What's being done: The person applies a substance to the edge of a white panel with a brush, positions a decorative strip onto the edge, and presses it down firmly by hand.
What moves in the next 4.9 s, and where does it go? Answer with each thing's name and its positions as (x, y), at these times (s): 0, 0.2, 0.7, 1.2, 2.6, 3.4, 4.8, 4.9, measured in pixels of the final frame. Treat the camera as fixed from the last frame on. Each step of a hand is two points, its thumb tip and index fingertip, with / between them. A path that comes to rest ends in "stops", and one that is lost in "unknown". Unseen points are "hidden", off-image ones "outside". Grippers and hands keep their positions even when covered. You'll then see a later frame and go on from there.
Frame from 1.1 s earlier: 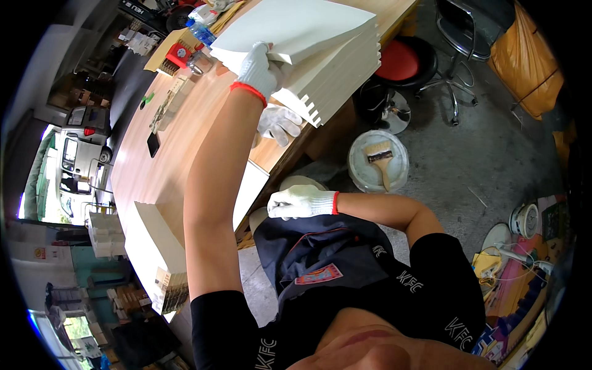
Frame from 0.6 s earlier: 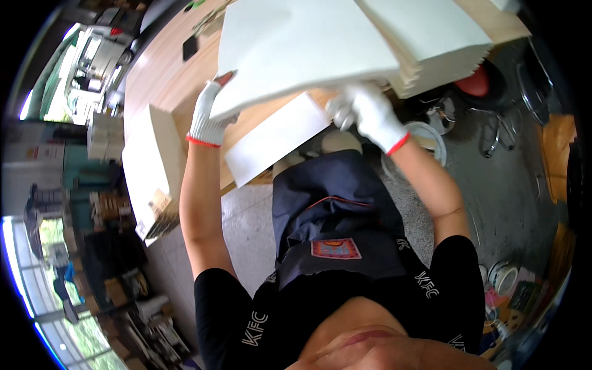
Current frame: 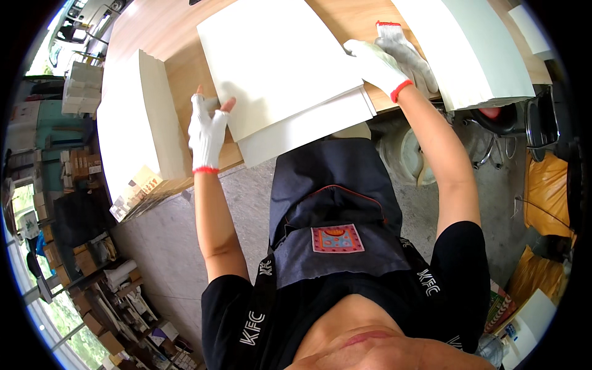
white paper panel: (278, 65) (271, 70) (271, 71) (272, 72) (269, 65) (265, 57) (303, 51) (304, 47)
decorative printed strip with white back: (310, 127) (310, 127) (310, 127) (297, 132) (306, 122) (293, 100) (304, 97) (303, 97)
spare work glove with red cuff: (405, 54) (405, 54) (405, 54) (405, 54) (405, 54) (405, 54) (233, 152) (232, 152)
left hand: (231, 104)/(208, 94) (250, 143)/(219, 124) (253, 146)/(229, 137) (254, 146)/(229, 133) (265, 149)/(261, 124) (251, 112)/(243, 117) (283, 97)/(308, 72) (282, 97)/(308, 72)
right hand: (337, 55)/(352, 55) (348, 74)/(361, 54) (353, 103)/(354, 71) (352, 102)/(354, 67) (350, 96)/(355, 65) (319, 76)/(323, 68) (244, 141)/(239, 135) (238, 141)/(235, 134)

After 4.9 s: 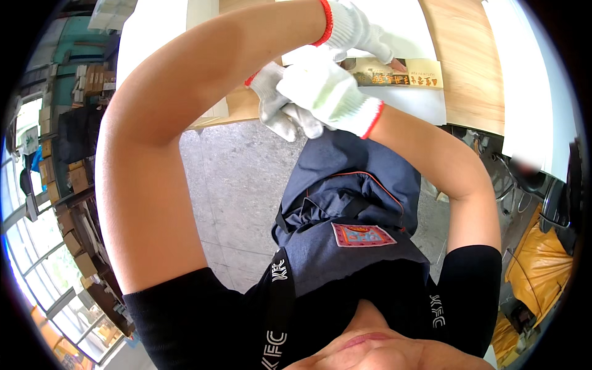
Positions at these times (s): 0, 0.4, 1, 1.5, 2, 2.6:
white paper panel: (396, 23) (371, 18) (356, 6) (346, 4) outside (146, 58)
decorative printed strip with white back: (377, 73) (346, 72) (357, 66) (358, 64) (368, 50) (173, 93)
spare work glove with red cuff: (279, 102) (431, 86) (488, 77) stops
left hand: (353, 63)/(387, 49) (328, 61)/(379, 60) (351, 120)/(355, 102) (313, 67)/(311, 60) (301, 57)/(300, 53) (122, 130)/(124, 126)
right hand: (288, 91)/(287, 83) (440, 93)/(432, 79) (415, 87)/(406, 56) (430, 67)/(417, 44) (417, 11)/(404, 2) (201, 1)/outside

